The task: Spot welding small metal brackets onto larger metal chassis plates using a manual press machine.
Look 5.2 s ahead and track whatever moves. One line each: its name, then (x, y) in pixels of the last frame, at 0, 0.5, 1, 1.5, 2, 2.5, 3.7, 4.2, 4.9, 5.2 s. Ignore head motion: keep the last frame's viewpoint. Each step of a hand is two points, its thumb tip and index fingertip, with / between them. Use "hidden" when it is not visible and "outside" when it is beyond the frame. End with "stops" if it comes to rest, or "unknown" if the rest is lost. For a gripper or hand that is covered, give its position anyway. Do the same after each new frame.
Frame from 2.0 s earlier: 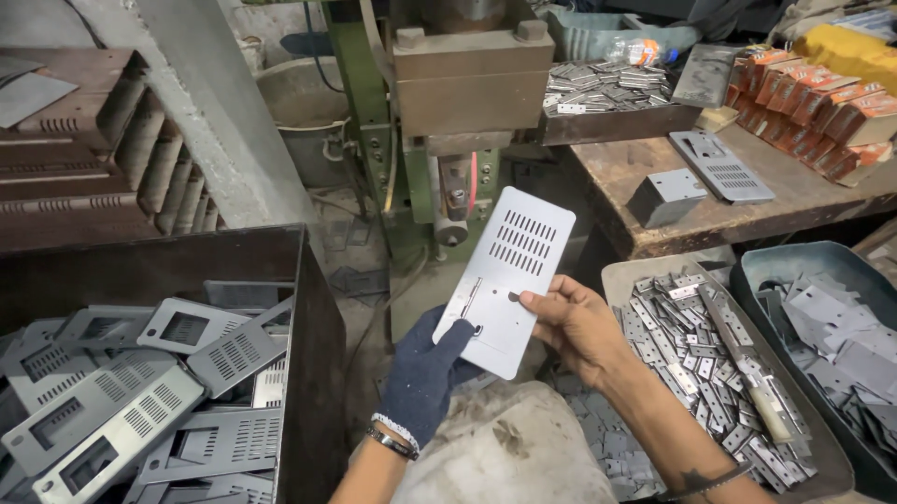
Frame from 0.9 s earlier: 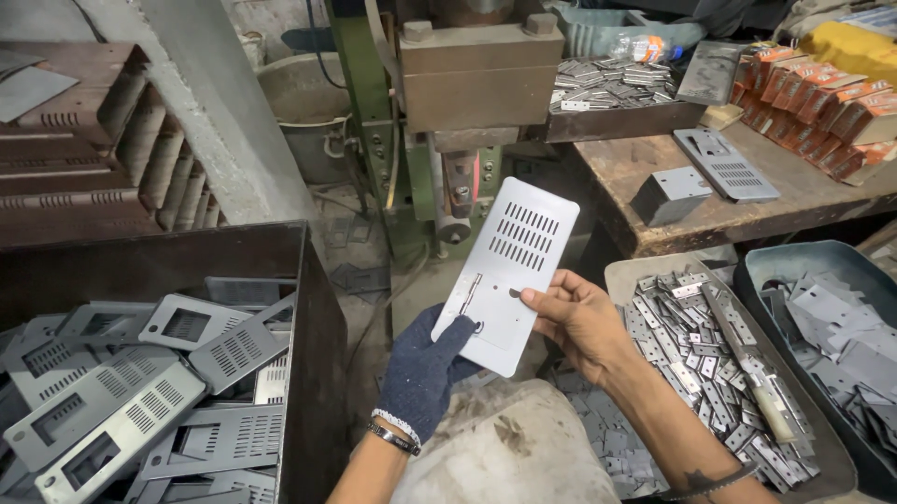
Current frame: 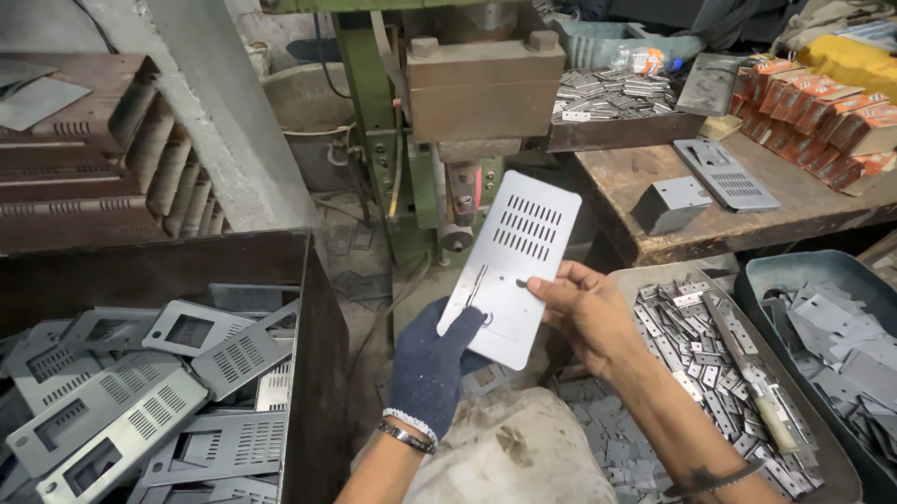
grey slotted chassis plate with square flap: (510, 269) (485, 200) (478, 202) (480, 200) (480, 197) (495, 189) (491, 197) (475, 199) stops
left hand: (471, 311)/(480, 304) (456, 226)/(461, 221) (456, 232)/(460, 223) (474, 252)/(460, 216) (473, 252)/(463, 223) (471, 269)/(451, 217) (466, 268)/(454, 220) (460, 233)/(457, 212) (466, 234)/(461, 206) (466, 237)/(463, 213)
right hand: (536, 280)/(538, 274) (513, 188)/(524, 189) (509, 187)/(516, 186) (510, 182)/(519, 180) (511, 180)/(507, 181) (524, 189)/(521, 186) (513, 216)/(518, 194) (505, 180)/(504, 173) stops

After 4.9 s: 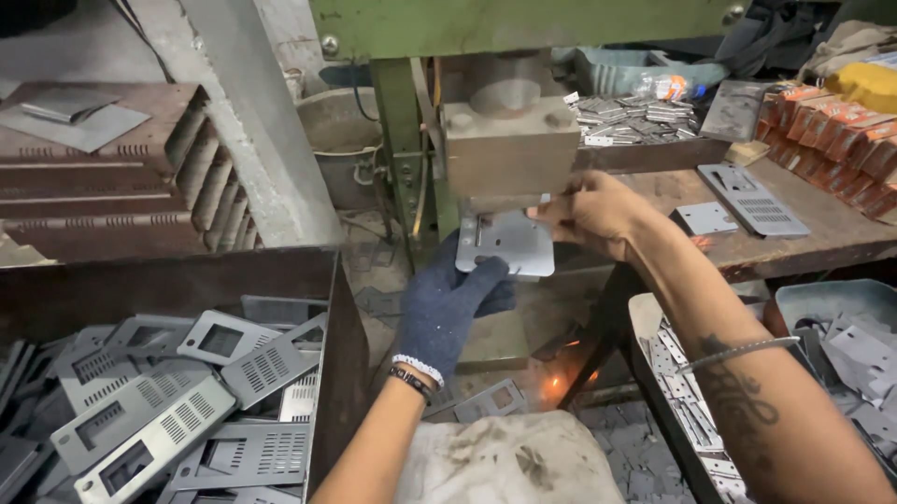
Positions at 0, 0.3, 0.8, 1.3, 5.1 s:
grey slotted chassis plate with square flap: (506, 228) (504, 230) (506, 217) (508, 208) hidden
left hand: (496, 265)/(490, 238) (495, 268)/(492, 245) (497, 269)/(491, 237) (499, 246)/(492, 219) (118, 368)/(151, 336)

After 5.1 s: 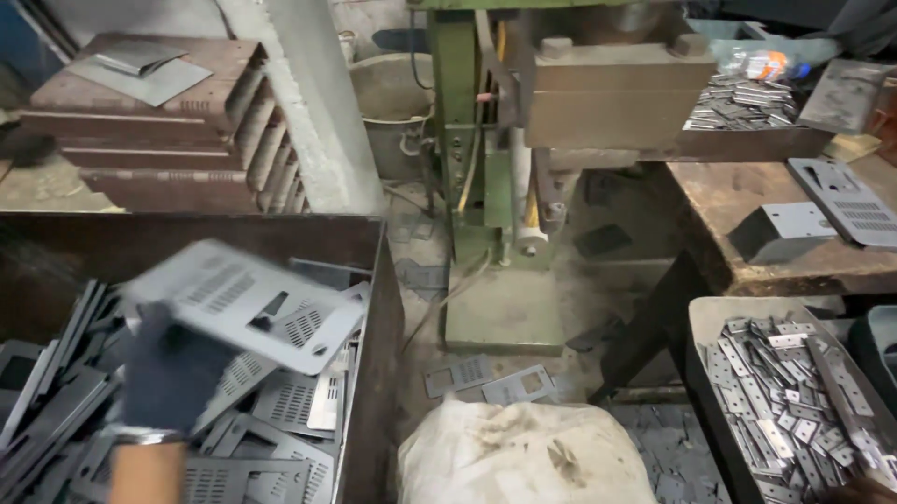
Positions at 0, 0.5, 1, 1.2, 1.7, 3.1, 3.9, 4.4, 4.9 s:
grey slotted chassis plate with square window: (245, 304) (409, 311) (486, 289) (498, 294) (507, 283) (503, 263) (512, 243) (516, 185) (510, 178)
small steel hinge: hidden hidden (609, 303) (546, 312) (547, 325) (554, 290) (567, 263) (570, 197) (558, 183)
left hand: (184, 312)/(212, 284) (382, 314)/(389, 283) (485, 321)/(488, 292) (504, 336)/(502, 302) (512, 336)/(511, 307) (495, 297)/(503, 286) (505, 300)/(520, 272) (516, 210)/(512, 202) (502, 194)/(500, 192)

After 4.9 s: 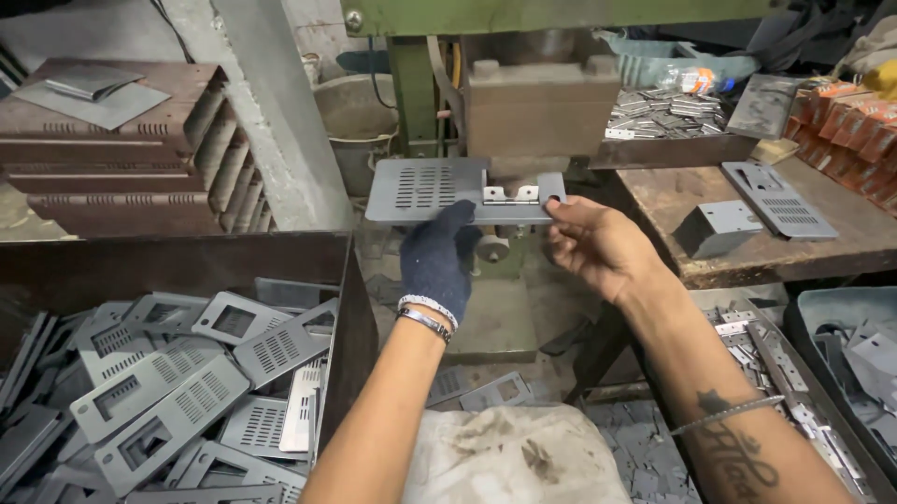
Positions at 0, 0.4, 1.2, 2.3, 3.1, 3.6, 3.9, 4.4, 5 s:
grey slotted chassis plate with square window: (465, 192) (468, 190) (482, 187) (448, 188) (440, 351) (479, 325) (503, 310) (542, 284) (554, 308)
small steel hinge: (512, 196) (518, 200) (531, 196) (491, 200) hidden hidden hidden (516, 308) (526, 325)
small square metal bracket with holes: hidden hidden hidden hidden (761, 211) (761, 211) (722, 181) (561, 312) (551, 336)
left hand: (459, 207)/(458, 206) (435, 212)/(436, 208) (430, 206)/(428, 207) (394, 203)/(397, 198) (405, 307)/(416, 296) unknown
right hand: (553, 204)/(562, 208) (565, 205)/(565, 208) (583, 203)/(581, 204) (549, 203)/(548, 211) (736, 232)/(795, 218) (728, 226)/(783, 213) (710, 211)/(762, 186) (570, 352)/(588, 286) (584, 322)/(585, 302)

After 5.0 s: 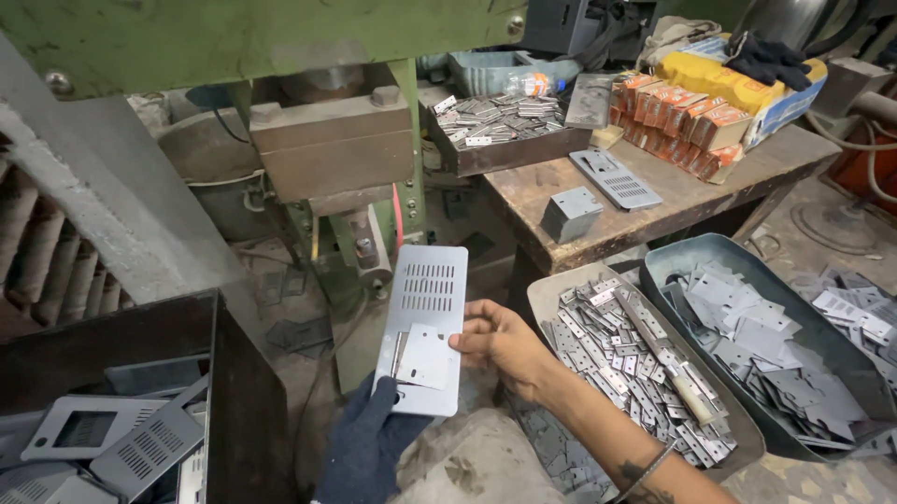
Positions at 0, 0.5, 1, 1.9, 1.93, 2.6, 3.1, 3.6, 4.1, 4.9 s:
grey slotted chassis plate with square window: (423, 329) (419, 322) (411, 311) (404, 307) (403, 307) (405, 307) (406, 307) (405, 307) (404, 306) (409, 284)
small steel hinge: (399, 353) (390, 350) (380, 343) (373, 339) (373, 339) (376, 337) (376, 336) (374, 335) (373, 335) (380, 308)
small square metal bracket with holes: (426, 357) (420, 357) (410, 350) (404, 347) (403, 347) (405, 345) (406, 346) (403, 345) (403, 344) (410, 319)
left hand: (389, 386)/(411, 368) (386, 375)/(400, 363) (375, 370)/(387, 355) (370, 369)/(382, 353) (369, 369)/(382, 354) (370, 366)/(384, 352) (369, 365)/(384, 351) (365, 363)/(380, 349) (365, 363)/(379, 349) (373, 341)/(385, 327)
right hand: (453, 336)/(454, 316) (441, 340)/(452, 311) (430, 327)/(439, 307) (425, 325)/(432, 303) (426, 326)/(431, 303) (428, 327)/(435, 302) (428, 326)/(435, 301) (426, 324)/(433, 301) (424, 321)/(432, 301) (436, 294)/(433, 265)

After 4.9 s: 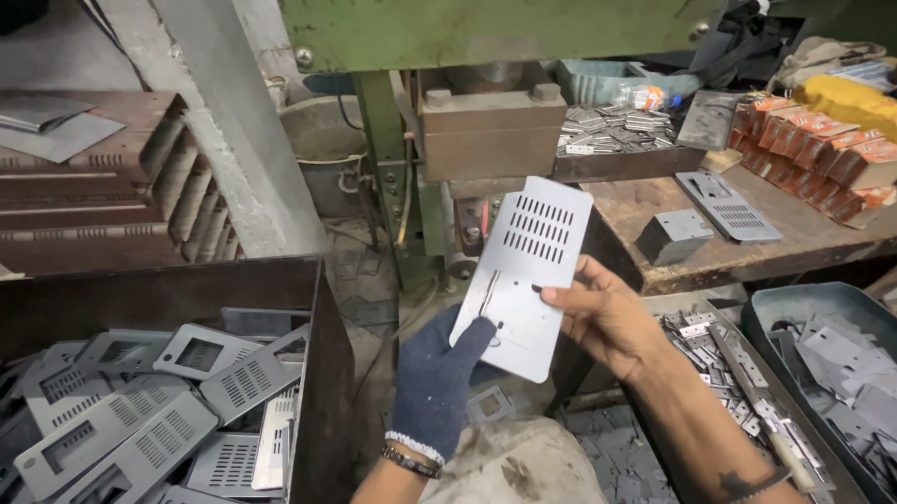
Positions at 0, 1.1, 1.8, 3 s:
grey slotted chassis plate with square window: (521, 277) (483, 245) (488, 235) (489, 225)
small steel hinge: (489, 295) (456, 249) (460, 238) (462, 227)
small square metal bracket with holes: (519, 311) (487, 252) (493, 241) (493, 228)
left hand: (483, 324)/(492, 314) (467, 291)/(463, 268) (473, 278)/(454, 246) (473, 262)/(462, 233)
right hand: (546, 292)/(545, 263) (509, 229)/(502, 216) (516, 210)/(507, 194) (523, 190)/(516, 193)

